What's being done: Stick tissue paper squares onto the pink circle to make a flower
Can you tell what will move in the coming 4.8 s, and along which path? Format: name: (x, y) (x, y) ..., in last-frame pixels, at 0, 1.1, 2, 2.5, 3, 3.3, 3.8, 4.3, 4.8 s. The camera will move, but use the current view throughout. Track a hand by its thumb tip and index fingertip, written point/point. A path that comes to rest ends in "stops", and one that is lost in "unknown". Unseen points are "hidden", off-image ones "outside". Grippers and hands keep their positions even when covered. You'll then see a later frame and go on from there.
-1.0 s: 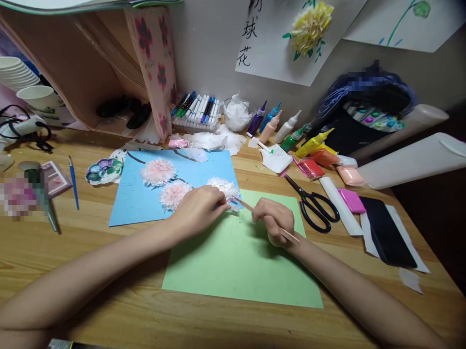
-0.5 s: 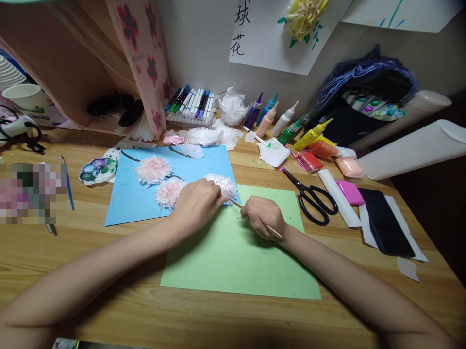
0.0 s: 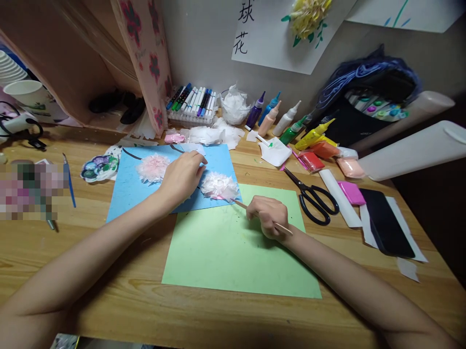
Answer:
wooden craft stick: (263, 217) (244, 192) (266, 195) (249, 202) (234, 177) (236, 166) (252, 215) (270, 199) (253, 196)
small white tissue paper square: (230, 199) (231, 193) (236, 196) (231, 192) (230, 193) (230, 193) (230, 194) (239, 191) (235, 190)
left hand: (206, 167)/(207, 166) (196, 170)/(205, 163) (185, 173)/(204, 161) (189, 171)/(205, 161) stops
right hand: (260, 211)/(250, 223) (243, 177)/(242, 201) (273, 176)/(263, 199) (249, 191)/(244, 208) (221, 171)/(232, 188) (221, 163)/(232, 185) (245, 209)/(243, 219) (273, 185)/(259, 207) (253, 184)/(247, 202)

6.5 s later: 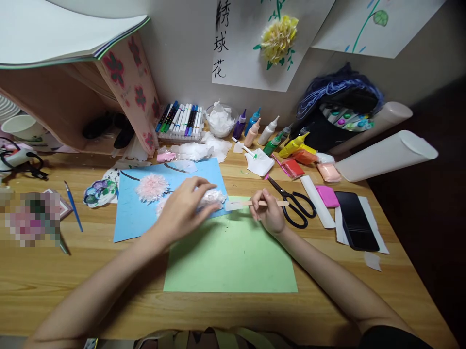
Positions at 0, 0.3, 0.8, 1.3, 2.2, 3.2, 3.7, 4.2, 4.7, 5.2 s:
wooden craft stick: (260, 204) (265, 204) (253, 203) (253, 197) (237, 199) (251, 204) (238, 198) (239, 199) (255, 211) (246, 207)
small white tissue paper square: (230, 206) (235, 207) (238, 211) (232, 202) (225, 206) (233, 212) (225, 202) stops
left hand: (215, 202)/(215, 186) (232, 212)/(231, 210) (234, 217)/(233, 216) (221, 205)/(219, 206) (219, 204)/(217, 207) (222, 205)/(220, 204) (217, 204)/(218, 202) (223, 205)/(222, 203) (221, 204)/(220, 201) (190, 205)/(198, 189)
right hand: (264, 189)/(257, 208) (265, 191)/(261, 209) (242, 205)/(246, 203) (242, 200)/(246, 199) (230, 202)/(232, 202) (242, 208)/(246, 208) (232, 201)/(233, 199) (230, 203)/(233, 201) (252, 203)/(248, 219) (242, 200)/(241, 214)

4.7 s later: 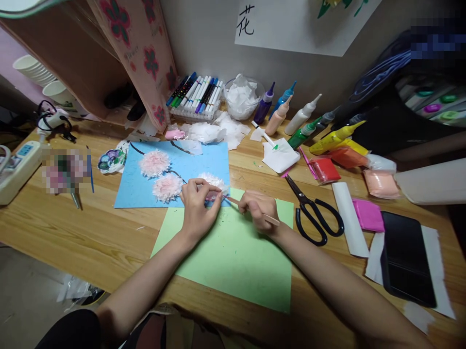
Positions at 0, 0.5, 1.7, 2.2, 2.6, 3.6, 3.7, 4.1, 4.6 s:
wooden craft stick: (253, 211) (245, 204) (252, 203) (245, 203) (245, 203) (234, 180) (249, 188) (260, 198) (261, 196)
small white tissue paper square: (224, 198) (222, 195) (224, 199) (221, 199) (222, 197) (219, 189) (223, 192) (224, 196) (226, 199)
left hand: (220, 194)/(220, 191) (186, 188)/(198, 173) (181, 187)/(199, 166) (182, 187)/(200, 168) (182, 188)/(200, 167) (182, 188)/(201, 169) (182, 188)/(201, 169) (184, 186)/(200, 170) (224, 204)/(223, 198)
right hand: (251, 201)/(244, 217) (241, 195)/(238, 210) (248, 187)/(246, 211) (238, 191)/(239, 211) (241, 190)/(239, 211) (225, 162)/(233, 190) (244, 164)/(244, 193) (256, 182)/(249, 205) (264, 178)/(256, 198)

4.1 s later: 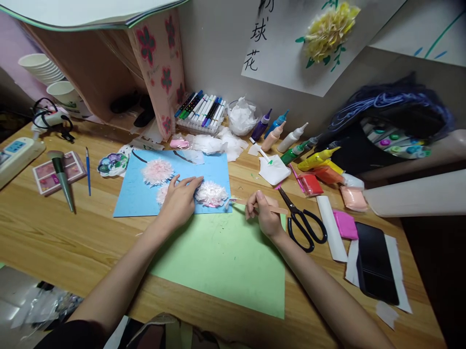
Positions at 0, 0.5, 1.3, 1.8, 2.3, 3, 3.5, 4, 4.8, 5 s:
wooden craft stick: (260, 207) (261, 204) (260, 222) (250, 217) (268, 214) (272, 209) (270, 208) (270, 209) (271, 211) (275, 219)
small white tissue paper square: (227, 204) (229, 206) (228, 206) (228, 201) (228, 198) hidden hidden hidden (237, 183) (235, 208)
left hand: (188, 192)/(203, 178) (228, 211)/(226, 205) (222, 203)/(220, 206) (199, 188)/(202, 183) (226, 195)/(223, 194) (253, 81)/(262, 74) unknown
right hand: (257, 191)/(250, 212) (263, 188)/(255, 207) (263, 210)/(248, 228) (248, 205)/(239, 221) (275, 199)/(256, 216) (280, 195)/(260, 209) (277, 192)/(259, 209) unknown

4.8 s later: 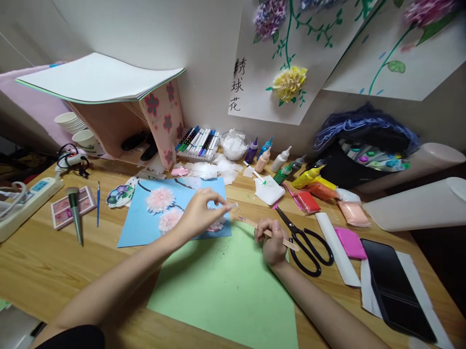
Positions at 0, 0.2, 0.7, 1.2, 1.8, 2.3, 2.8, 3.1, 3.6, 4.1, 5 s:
wooden craft stick: (269, 233) (273, 242) (257, 238) (249, 238) (246, 238) (245, 238) (240, 226) (232, 218) (243, 234) (243, 230) (260, 225)
small white tissue paper square: (233, 207) (235, 232) (227, 230) (224, 232) (222, 230) (223, 228) (221, 223) (219, 221) (221, 223) (220, 224) (220, 219)
left hand: (232, 205)/(226, 208) (231, 230)/(229, 231) (220, 225)/(218, 228) (218, 226)/(215, 228) (206, 214)/(207, 207) (202, 203)/(203, 188) stops
right hand: (275, 220)/(259, 236) (278, 226)/(264, 248) (255, 224)/(247, 245) (243, 227)/(240, 244) (239, 229)/(237, 246) (238, 229)/(235, 243) (233, 213)/(236, 232) (225, 206)/(231, 226) (238, 223)/(239, 242) (237, 218)/(235, 237) (258, 209)/(252, 229)

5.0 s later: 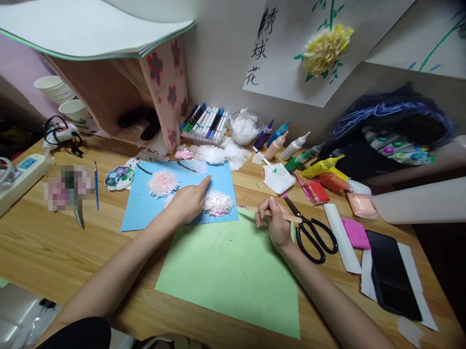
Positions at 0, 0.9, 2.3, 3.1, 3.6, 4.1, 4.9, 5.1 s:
wooden craft stick: (272, 214) (271, 210) (264, 216) (256, 219) (263, 228) (255, 233) (239, 199) (246, 207)
small white tissue paper square: hidden (198, 165) (239, 220) (236, 229) (233, 214) (231, 217) (232, 210) (234, 212)
left hand: (207, 191)/(210, 177) (198, 162)/(196, 163) (238, 220)/(237, 217) (235, 235)/(228, 239) (228, 216)/(224, 219) (228, 216)/(223, 219) (211, 184)/(211, 172) (210, 183)/(211, 172)
right hand: (271, 198)/(262, 218) (274, 197)/(262, 211) (242, 224)/(260, 227) (240, 234)/(253, 232) (275, 232)/(249, 228) (256, 229)/(245, 238) (232, 182)/(238, 208) (241, 190)/(242, 216)

